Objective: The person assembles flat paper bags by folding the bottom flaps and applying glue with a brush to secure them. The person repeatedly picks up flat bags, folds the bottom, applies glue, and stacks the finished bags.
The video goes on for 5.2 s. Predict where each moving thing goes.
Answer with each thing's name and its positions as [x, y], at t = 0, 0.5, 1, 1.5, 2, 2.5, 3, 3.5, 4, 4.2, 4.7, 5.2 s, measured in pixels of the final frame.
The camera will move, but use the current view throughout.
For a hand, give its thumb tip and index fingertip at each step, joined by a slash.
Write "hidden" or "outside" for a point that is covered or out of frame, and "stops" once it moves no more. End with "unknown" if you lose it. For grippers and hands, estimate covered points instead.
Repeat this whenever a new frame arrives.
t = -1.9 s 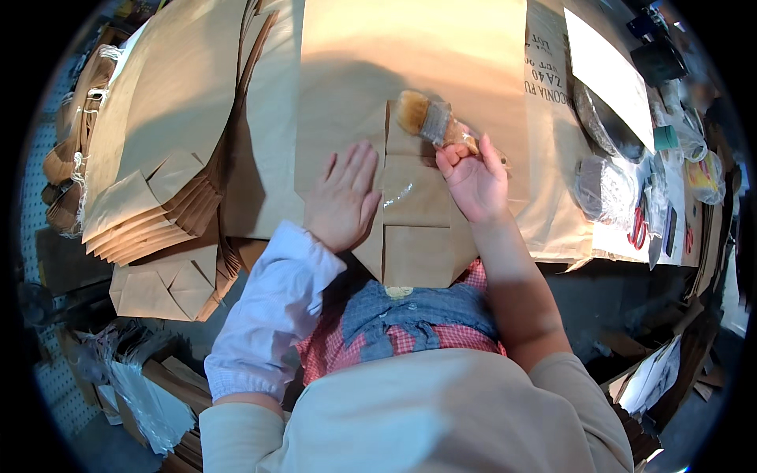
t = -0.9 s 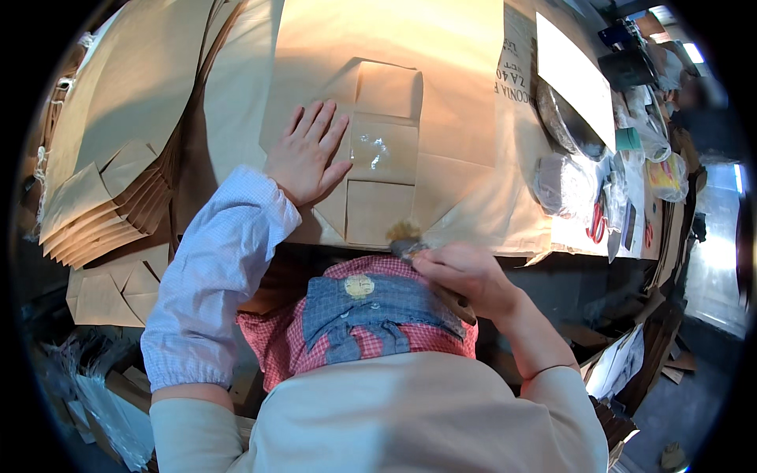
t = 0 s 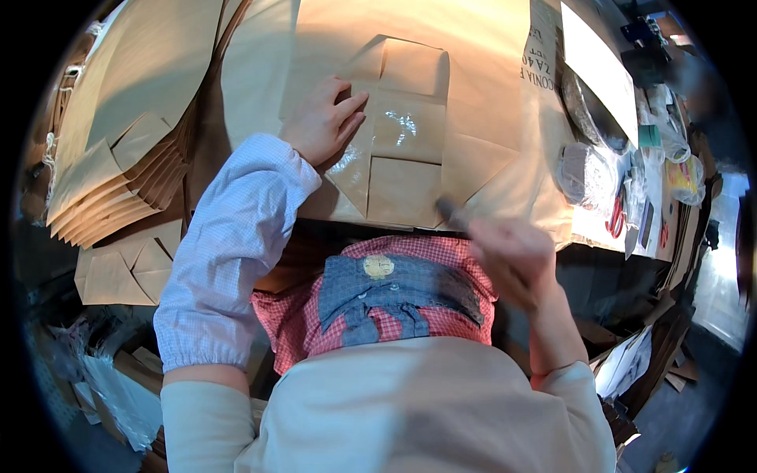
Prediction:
wooden-handled glue brush: [471, 232] [509, 132] [453, 73] [506, 124] [603, 172] stops
brown paper bag: [408, 77] [401, 63] [410, 55] [407, 46] [407, 46] [404, 70] [404, 76] [405, 59] [404, 66] [406, 56] [407, 46] [408, 37]
left hand: [357, 117]/[362, 96] [346, 141]/[358, 116] [354, 139]/[358, 111] [348, 141]/[348, 116] [344, 108]/[345, 78] [327, 136]/[341, 119] [324, 194]/[355, 172] [340, 172]/[333, 167] [363, 128]/[336, 133] [364, 143]/[349, 122] [379, 186]/[364, 121] [388, 187]/[393, 147]
right hand: [469, 248]/[470, 235] [511, 129]/[506, 122] [444, 72]/[447, 68] [503, 127]/[503, 103] [529, 180]/[531, 159] [482, 165]/[472, 139] [485, 213]/[472, 185] [468, 193]/[474, 186] [446, 135]/[468, 147] [442, 160]/[459, 145] [404, 196]/[427, 136] [423, 187]/[445, 135]

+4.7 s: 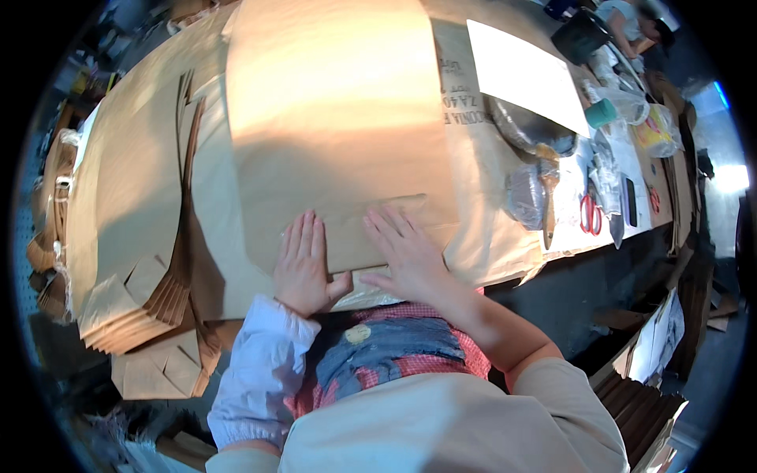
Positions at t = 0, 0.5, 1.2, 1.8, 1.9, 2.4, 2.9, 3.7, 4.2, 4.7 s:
brown paper bag: [341, 130] [339, 120] [105, 184] [134, 197] stops
brown paper bag: hidden hidden [311, 85] [336, 90] [329, 87] [330, 70] [327, 21] outside outside outside
left hand: [344, 272]/[316, 220] [353, 270]/[347, 235] [107, 275]/[102, 244] [237, 280]/[215, 239] [273, 237]/[243, 207] [256, 169]/[236, 140] [291, 176]/[263, 156] [292, 173]/[264, 153] stops
right hand: [367, 276]/[372, 218] [381, 264]/[388, 212] [400, 250]/[397, 240] [433, 174]/[458, 153] [430, 169]/[453, 151] [449, 145]/[463, 115] [407, 66]/[412, 64] [383, 35]/[374, 44] [358, 39]/[341, 37] [352, 51]/[348, 63]

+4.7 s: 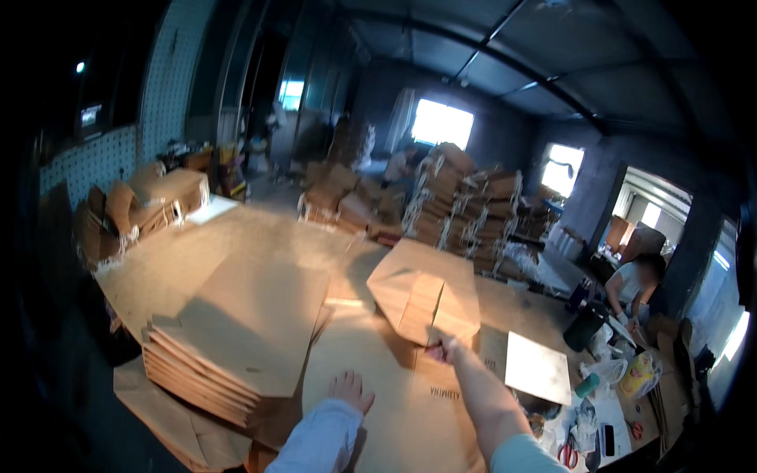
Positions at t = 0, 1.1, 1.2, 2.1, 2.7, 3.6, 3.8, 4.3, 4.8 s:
brown paper bag: [426, 287] [423, 280] [423, 280] [419, 368] [421, 365] [418, 379] [416, 379] [420, 385] [417, 386]
bunch of flat brown paper bags: [423, 302] [423, 302] [423, 302] [417, 376] [419, 375] [425, 384] [427, 388] [427, 388] hidden
left hand: [371, 396]/[356, 374] [372, 395]/[356, 373] [375, 394]/[358, 372] [328, 405]/[332, 399] [345, 403]/[338, 390] [361, 424]/[359, 405] [373, 420]/[371, 407] [388, 458]/[396, 429] [374, 435]/[370, 409]
right hand: [433, 334]/[427, 342] [429, 344]/[441, 313] [437, 339]/[439, 311] [446, 468]/[459, 440] [466, 439]/[480, 418] [453, 442]/[462, 424] [445, 433]/[453, 422] [419, 466]/[419, 437] [446, 441]/[446, 424]

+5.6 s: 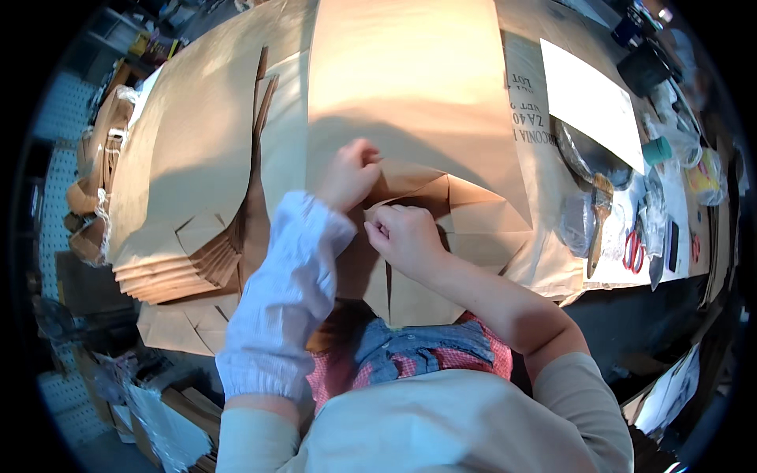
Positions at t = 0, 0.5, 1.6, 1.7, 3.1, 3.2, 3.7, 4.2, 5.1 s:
wooden-handled glue brush: [601, 213] [601, 213] [601, 213] [601, 213] [617, 164] [622, 165] [634, 169] [415, 222] [430, 240]
brown paper bag: [412, 130] [402, 134] [405, 140] [407, 140] [432, 125] [432, 125] [425, 133] [398, 153] [404, 153]
left hand: [373, 165]/[379, 156] [394, 155]/[384, 154] [366, 251]/[383, 231] [365, 252]/[382, 232] [369, 295]/[359, 224] [370, 300]/[357, 212] [383, 293]/[374, 193] [391, 280]/[379, 187] [372, 279]/[360, 247]
right hand: [368, 228]/[377, 228] [443, 253]/[440, 244] [490, 272]/[488, 258] [489, 268]/[487, 255] [611, 159]/[614, 160] [619, 158]/[619, 159] [650, 156]/[640, 153] [398, 219]/[397, 220] [436, 250]/[424, 232]

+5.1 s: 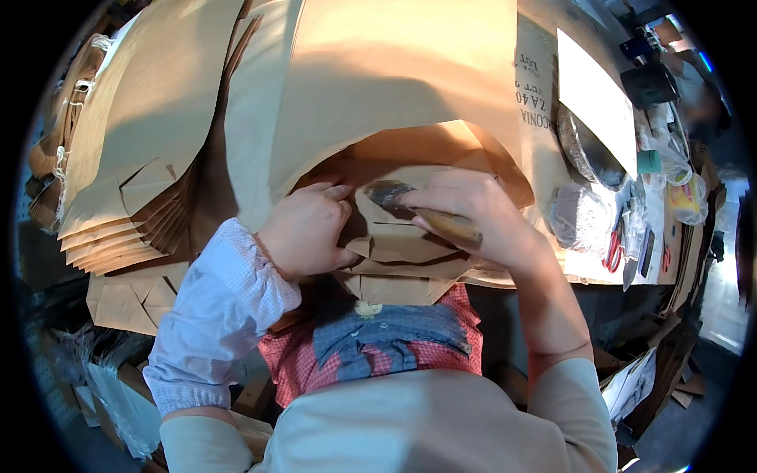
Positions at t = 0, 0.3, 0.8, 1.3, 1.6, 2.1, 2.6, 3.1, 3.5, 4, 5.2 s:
wooden-handled glue brush: [420, 210] [530, 193] [419, 209] [543, 146] [463, 126] [444, 138] [463, 281] [429, 327] [386, 297] [454, 297] [387, 125]
brown paper bag: [400, 109] [398, 110] [400, 114] [404, 106] [407, 113] [399, 121] [401, 120] [399, 127] [392, 126] [399, 139] [400, 103]
left hand: [345, 250]/[334, 211] [352, 204]/[346, 197] [362, 181]/[342, 173] [369, 182]/[368, 184] [390, 198]/[387, 197] [364, 192]/[351, 148] [361, 203]/[360, 154] [361, 197]/[362, 152] [362, 181]/[371, 158] [357, 176]/[369, 156] [359, 192]/[350, 172]
right hand: [430, 223]/[418, 200] [522, 193]/[517, 182] [421, 203]/[419, 204] [562, 171]/[541, 148] [502, 147]/[477, 131] [484, 148]/[460, 136] [472, 274]/[464, 265] [433, 334]/[429, 322] [396, 310]/[386, 296] [449, 321]/[452, 311] [383, 120]/[398, 123]

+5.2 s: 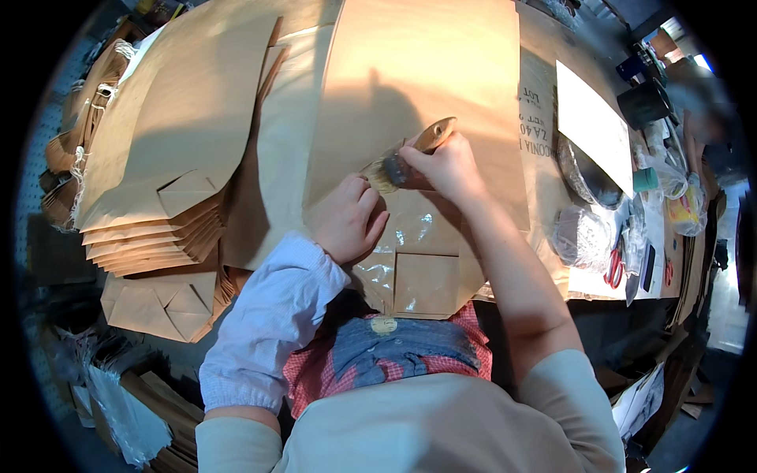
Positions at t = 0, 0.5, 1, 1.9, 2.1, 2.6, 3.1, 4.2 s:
wooden-handled glue brush: [409, 156] [589, 216] [591, 224] stops
brown paper bag: [420, 136] [431, 122] [425, 123] [422, 154] [426, 150] [422, 138] [425, 136] [145, 127]
left hand: [382, 215]/[375, 197] [370, 213]/[368, 195] [357, 178]/[361, 156] [350, 266]/[380, 251] [353, 279]/[373, 259] [380, 207]/[366, 210] [402, 247]/[407, 199] [125, 205]/[132, 184]
right hand: [406, 152]/[418, 154] [583, 227]/[589, 206] [488, 197]/[490, 194] [487, 282]/[481, 263] [479, 279]/[478, 269] [466, 224]/[479, 228] [423, 251]/[434, 206] [465, 212]/[459, 201]

